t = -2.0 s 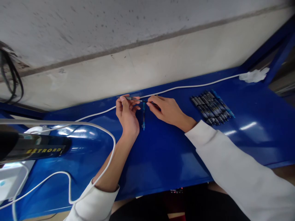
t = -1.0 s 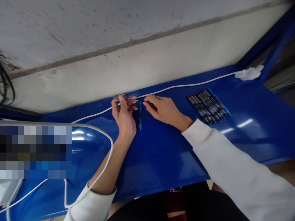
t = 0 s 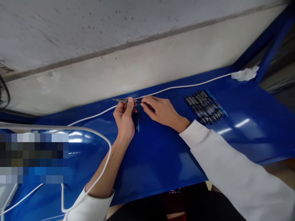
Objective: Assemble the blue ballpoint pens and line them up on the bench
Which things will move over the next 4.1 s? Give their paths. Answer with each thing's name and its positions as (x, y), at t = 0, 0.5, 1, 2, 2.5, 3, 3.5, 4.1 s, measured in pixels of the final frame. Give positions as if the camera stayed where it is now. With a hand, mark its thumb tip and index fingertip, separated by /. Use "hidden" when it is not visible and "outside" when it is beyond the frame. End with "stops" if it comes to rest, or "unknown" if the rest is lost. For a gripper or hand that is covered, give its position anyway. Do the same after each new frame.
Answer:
black ballpoint pen with grey grip: (130, 101) (132, 102) (128, 100) (128, 101) (128, 101) (135, 101) (140, 103) (140, 103)
left hand: (132, 98)/(134, 101) (136, 100)/(135, 99) (126, 96)/(126, 101) (125, 97)/(126, 103) (127, 97)/(127, 101) (139, 101)/(138, 100) (147, 104)/(145, 101) (147, 103)/(144, 101)
right hand: (142, 105)/(142, 104) (142, 106)/(144, 103) (154, 94)/(151, 86) (146, 101)/(145, 103) (144, 102)/(145, 103) (143, 105)/(145, 102) (145, 105)/(149, 103) (144, 105)/(147, 103)

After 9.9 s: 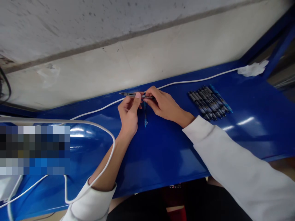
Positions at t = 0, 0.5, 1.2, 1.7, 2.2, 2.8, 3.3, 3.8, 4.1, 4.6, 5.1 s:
black ballpoint pen with grey grip: (137, 96) (137, 96) (137, 96) (135, 96) (137, 93) (139, 95) (138, 93) (139, 93) (159, 82) (174, 93) (173, 94)
left hand: (140, 93)/(143, 95) (140, 94)/(143, 96) (139, 94)/(144, 96) (136, 93)/(142, 96) (137, 93)/(139, 100) (139, 94)/(141, 96) (134, 91)/(136, 99) (137, 93)/(139, 97) (130, 91)/(136, 92) (130, 91)/(138, 95) (133, 92)/(140, 97)
right hand: (145, 101)/(145, 98) (145, 100)/(144, 100) (145, 100)/(143, 100) (142, 97)/(147, 105) (144, 94)/(147, 98) (146, 88)/(150, 99) (145, 92)/(150, 96) (146, 91)/(153, 97) (163, 73)/(162, 83) (185, 71)/(184, 87) (186, 75)/(185, 89)

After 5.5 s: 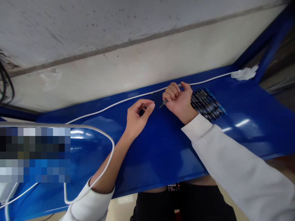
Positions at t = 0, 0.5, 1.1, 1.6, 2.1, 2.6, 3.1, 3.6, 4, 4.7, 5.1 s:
black ballpoint pen with grey grip: (171, 96) (170, 95) (167, 92) (165, 86) (152, 118) (149, 121) stops
black ballpoint pen with grey grip: (194, 108) (194, 108) (194, 108) (194, 108) (194, 108) (194, 108) (194, 108) (194, 108) (201, 103) (149, 95) (142, 98)
left hand: (155, 104)/(154, 103) (153, 103)/(154, 104) (153, 109)/(157, 101) (140, 99)/(143, 97) (153, 106)/(155, 102) (152, 112)/(159, 109) (151, 112)/(158, 111) (152, 111)/(156, 110) (152, 108)/(156, 108) (146, 101)/(150, 96) (131, 96)/(139, 91)
right hand: (181, 79)/(180, 92) (181, 77)/(181, 91) (180, 74)/(179, 88) (161, 81)/(161, 88) (149, 128)/(149, 121) (173, 118)/(170, 114) (195, 114)/(203, 112) (197, 114)/(202, 114) (206, 112)/(205, 111) (160, 100)/(158, 99) (147, 104)/(143, 100)

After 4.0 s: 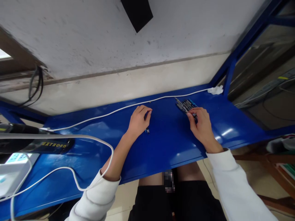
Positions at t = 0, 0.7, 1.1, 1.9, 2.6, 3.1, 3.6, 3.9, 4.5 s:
black ballpoint pen with grey grip: (185, 109) (149, 102) (143, 105) (145, 107) (144, 106) (145, 106) (145, 105) (144, 105) (136, 105)
left hand: (150, 112)/(153, 112) (147, 105)/(150, 103) (136, 102)/(141, 99) (138, 101)/(142, 100) (138, 101)/(140, 107) (140, 102)/(142, 103) (146, 105)/(144, 102) (144, 104)/(144, 104) (135, 99)/(137, 101)
right hand: (188, 115)/(188, 114) (157, 105)/(155, 105) (147, 109)/(144, 106) (147, 108)/(148, 111) (147, 109)/(147, 110) (148, 108)/(148, 111) (148, 109)/(148, 107) (148, 107)/(147, 109) (156, 123)/(157, 113)

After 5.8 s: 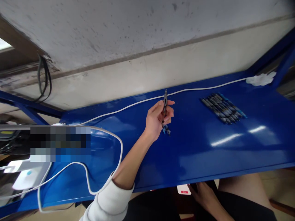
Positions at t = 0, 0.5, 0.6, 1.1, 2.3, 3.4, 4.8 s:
black ballpoint pen with grey grip: (165, 106) (165, 105) (165, 105) (168, 106) (168, 106) (167, 106) (148, 94)
left hand: (164, 99)/(173, 103) (172, 103)/(170, 105) (169, 101)/(171, 103) (168, 101)/(171, 106) (173, 104)/(174, 107) (168, 102)/(173, 100) (145, 94)/(143, 95)
right hand: (191, 184)/(190, 176) (185, 176)/(185, 162) (187, 179)/(184, 164) (188, 178)/(185, 170) (189, 176)/(186, 169) (194, 177)/(191, 177) (167, 102)/(164, 107)

